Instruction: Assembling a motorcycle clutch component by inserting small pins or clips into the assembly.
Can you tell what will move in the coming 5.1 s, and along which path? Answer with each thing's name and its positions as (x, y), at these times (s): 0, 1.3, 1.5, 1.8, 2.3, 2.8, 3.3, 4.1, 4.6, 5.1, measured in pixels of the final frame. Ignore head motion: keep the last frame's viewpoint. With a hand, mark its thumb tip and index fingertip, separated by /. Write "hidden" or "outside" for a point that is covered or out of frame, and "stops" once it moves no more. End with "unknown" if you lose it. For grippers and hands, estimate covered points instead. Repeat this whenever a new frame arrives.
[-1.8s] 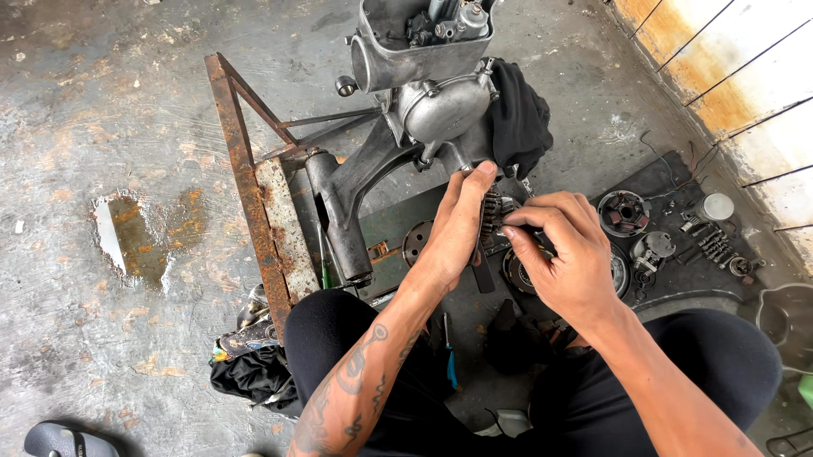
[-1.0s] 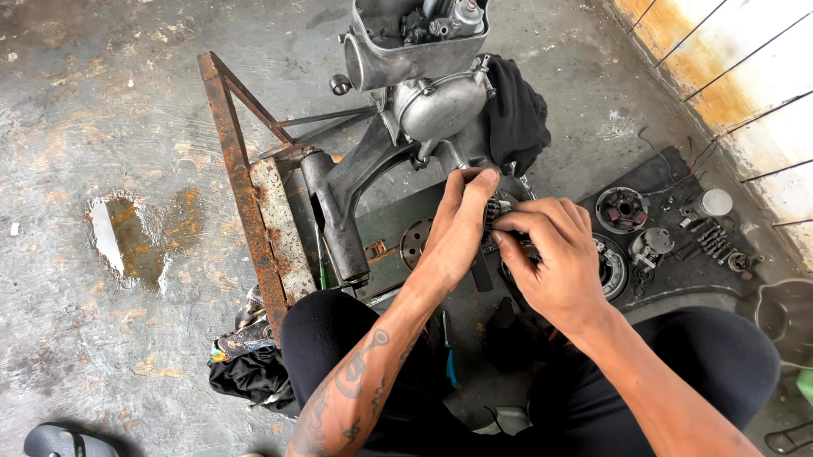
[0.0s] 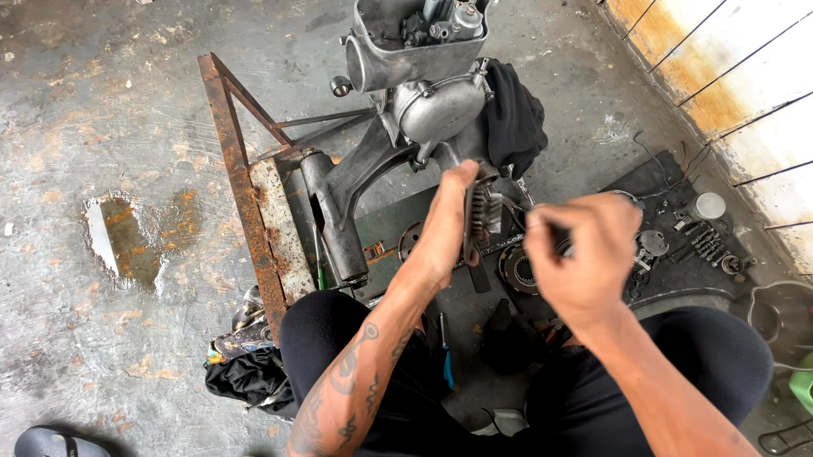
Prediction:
round metal clutch plate with gear hub: (479, 213) (474, 208) (481, 210) (483, 211) (488, 213) (475, 214) (484, 209) (479, 210) (458, 203) (471, 206)
small thin dark gray piece: (522, 212) (492, 231) (485, 232) (485, 231) (485, 230) (485, 229) hidden hidden (491, 240) (491, 238)
left hand: (471, 158)/(486, 178) (472, 160)/(473, 170) (472, 160)/(474, 170) (479, 160)/(477, 168) (493, 168)/(477, 166) (468, 157)/(492, 184) (477, 159)/(473, 168) (468, 159)/(469, 169) (445, 154)/(455, 162) (462, 156)/(468, 172)
right hand: (544, 214)/(544, 214) (507, 236)/(505, 229) (497, 233)/(494, 230) (493, 230)/(491, 229) (488, 225)/(503, 239) (499, 226)/(499, 224) (497, 227)/(501, 226) (485, 237)/(480, 237) (503, 243)/(500, 235) (484, 237)/(475, 237)

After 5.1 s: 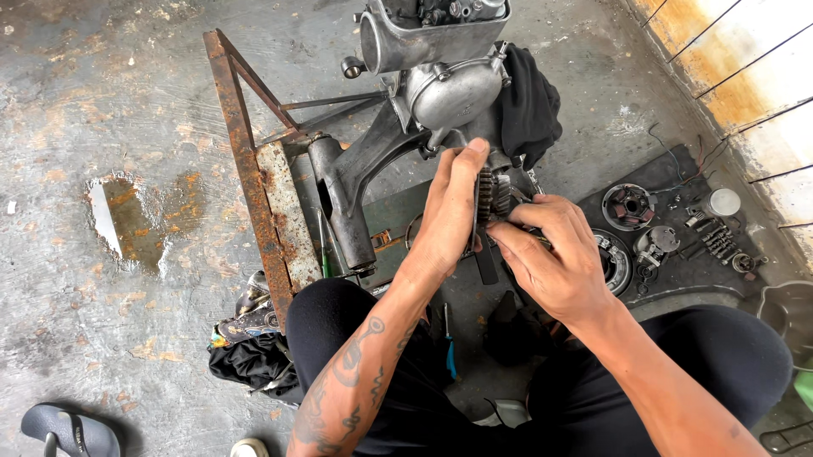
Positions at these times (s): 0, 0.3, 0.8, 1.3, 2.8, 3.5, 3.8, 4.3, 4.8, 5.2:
round metal clutch plate with gear hub: (486, 196) (488, 196) (481, 189) (510, 182) (501, 178) (499, 170) (504, 172) (497, 184) (482, 189) (483, 191)
small thin dark gray piece: (507, 229) (508, 228) (509, 225) (508, 212) (521, 227) (517, 223) (515, 221) (512, 218) (491, 228) (487, 228)
left hand: (481, 142)/(484, 159) (480, 143)/(478, 155) (459, 131)/(495, 165) (515, 158)/(510, 116) (501, 174)/(502, 106) (511, 177)/(504, 112) (519, 178)/(510, 112) (493, 164)/(493, 120) (456, 187)/(467, 122) (460, 193)/(475, 122)
right hand: (499, 228)/(490, 228) (496, 222)/(493, 227) (520, 221)/(519, 218) (521, 219)/(518, 215) (531, 224)/(526, 220) (522, 216)/(511, 215) (527, 216)/(517, 222) (526, 216)/(520, 211) (503, 228)/(497, 227) (499, 226)/(498, 222)

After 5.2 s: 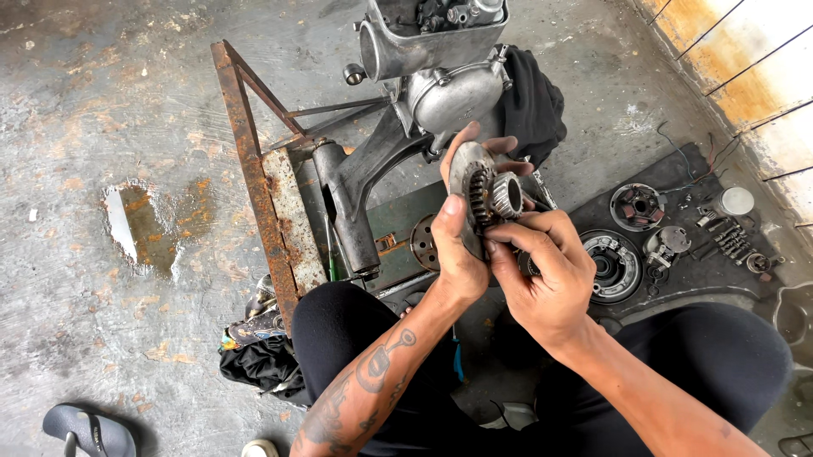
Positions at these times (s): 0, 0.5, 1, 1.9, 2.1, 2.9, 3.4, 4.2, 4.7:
round metal clutch plate with gear hub: (479, 197) (476, 197) (473, 194) (468, 192) (473, 193) (473, 194) (467, 189) stops
left hand: (455, 199)/(471, 128) (452, 202)/(466, 128) (438, 182)/(468, 123) (436, 178)/(465, 123) (436, 177)/(469, 125) (437, 174)/(473, 126) (422, 166)/(473, 123) (412, 165)/(475, 119) (413, 166)/(481, 118)

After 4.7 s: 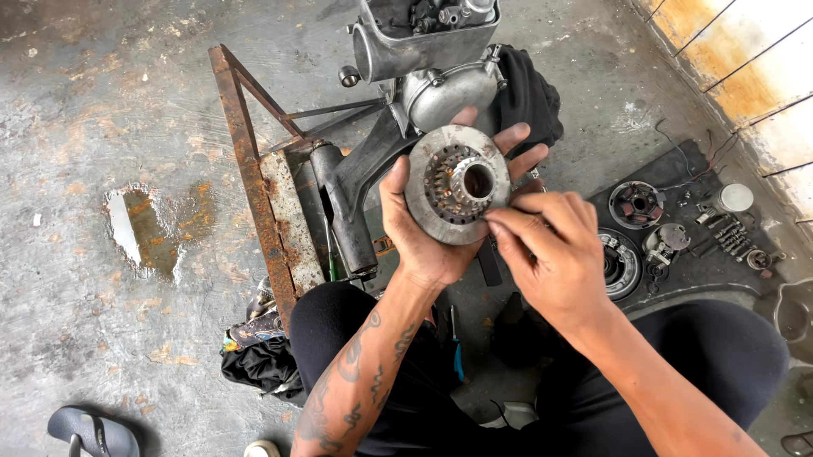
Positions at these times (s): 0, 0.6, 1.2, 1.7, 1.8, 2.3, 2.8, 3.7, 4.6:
round metal clutch plate with gear hub: (457, 184) (462, 185) (461, 177) (474, 183) (470, 184) (477, 193) (480, 193) (487, 203) (463, 187)
small thin dark gray piece: (484, 217) (491, 214) (523, 205) (515, 204) (519, 203) (518, 187) (522, 179) (561, 205) (515, 212)
left hand: (404, 164)/(471, 115) (409, 162)/(483, 119) (404, 156)/(477, 103) (408, 152)/(491, 108) (412, 163)/(487, 109) (417, 167)/(499, 119) (428, 171)/(502, 122) (458, 197)/(521, 139) (421, 157)/(472, 121)
right hand: (493, 219)/(493, 212) (500, 216)/(499, 210) (537, 206)/(536, 201) (520, 217)/(520, 214) (528, 209)/(528, 204) (537, 194)/(528, 188) (521, 197)/(529, 193) (574, 207)/(578, 199) (524, 217)/(522, 203)

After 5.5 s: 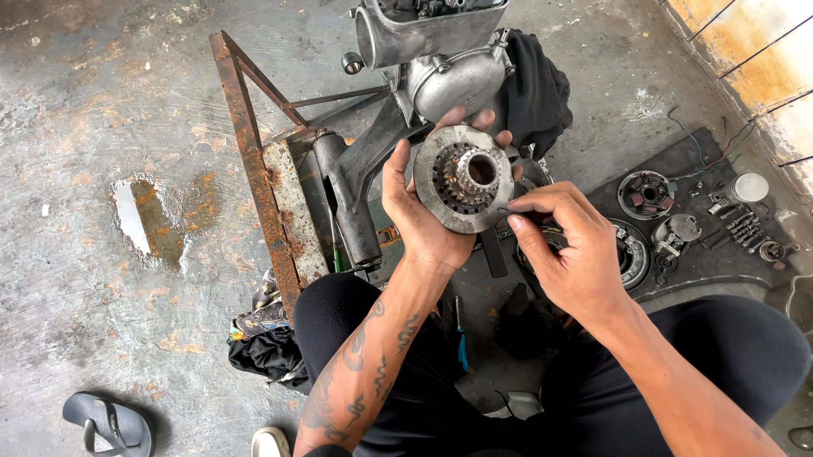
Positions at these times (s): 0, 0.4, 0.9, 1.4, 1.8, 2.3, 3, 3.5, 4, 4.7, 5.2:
round metal clutch plate with gear hub: (464, 179) (462, 182) (465, 184) (481, 188) (496, 203) (525, 192) (519, 184) (525, 183) (522, 193) (529, 184) (515, 189)
small thin dark gray piece: (504, 212) (500, 213) (505, 211) (513, 211) (513, 212) (537, 190) hidden hidden (530, 194) (538, 196) (544, 198)
left hand: (406, 143)/(460, 116) (402, 143)/(459, 120) (394, 138)/(445, 129) (434, 133)/(469, 143) (481, 140)/(501, 163) (522, 166)/(515, 126) (536, 172)/(532, 143) (539, 181)/(532, 143) (524, 169)/(528, 136) (539, 181)/(536, 139) (511, 166)/(520, 129)
right hand: (516, 214)/(515, 209) (512, 217)/(510, 213) (515, 212)/(515, 207) (525, 216)/(524, 207) (522, 218)/(521, 205) (547, 192)/(544, 191) (532, 200)/(539, 196) (531, 193)/(543, 202) (530, 197)/(539, 195) (533, 196)/(541, 203) (558, 209)/(557, 198)

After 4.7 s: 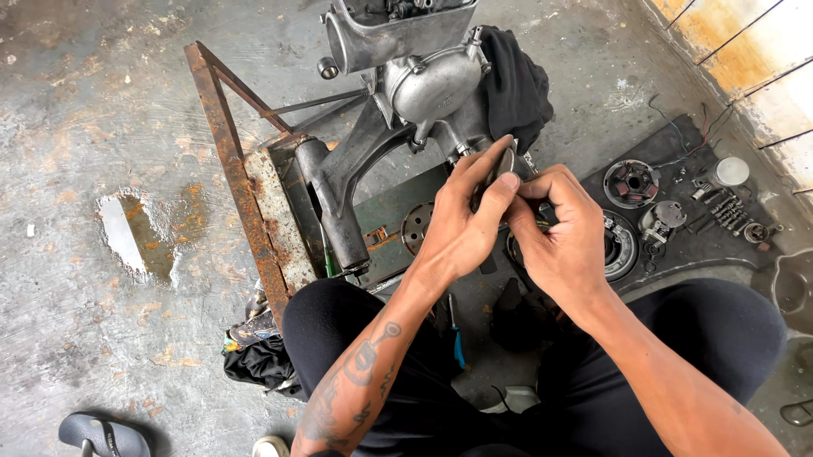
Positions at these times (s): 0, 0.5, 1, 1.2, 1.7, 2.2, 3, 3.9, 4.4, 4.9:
small thin dark gray piece: (513, 190) (519, 191) (506, 190) (504, 192) (514, 183) (524, 175) hidden hidden (521, 179) (508, 184)
left hand: (511, 174)/(509, 133) (484, 162)/(492, 124) (494, 165)/(498, 125) (496, 168)/(497, 128) (502, 172)/(500, 132) (489, 161)/(490, 124) (495, 164)/(488, 135) (504, 171)/(484, 140) (500, 161)/(497, 134) (499, 163)/(489, 137)
right hand: (508, 190)/(516, 196) (533, 201)/(531, 191) (508, 192)/(516, 183) (506, 192)/(515, 184) (505, 193)/(518, 195) (539, 176)/(542, 175) (503, 188)/(514, 190) (504, 186)/(514, 200) (526, 187)/(523, 184) (507, 187)/(514, 185)

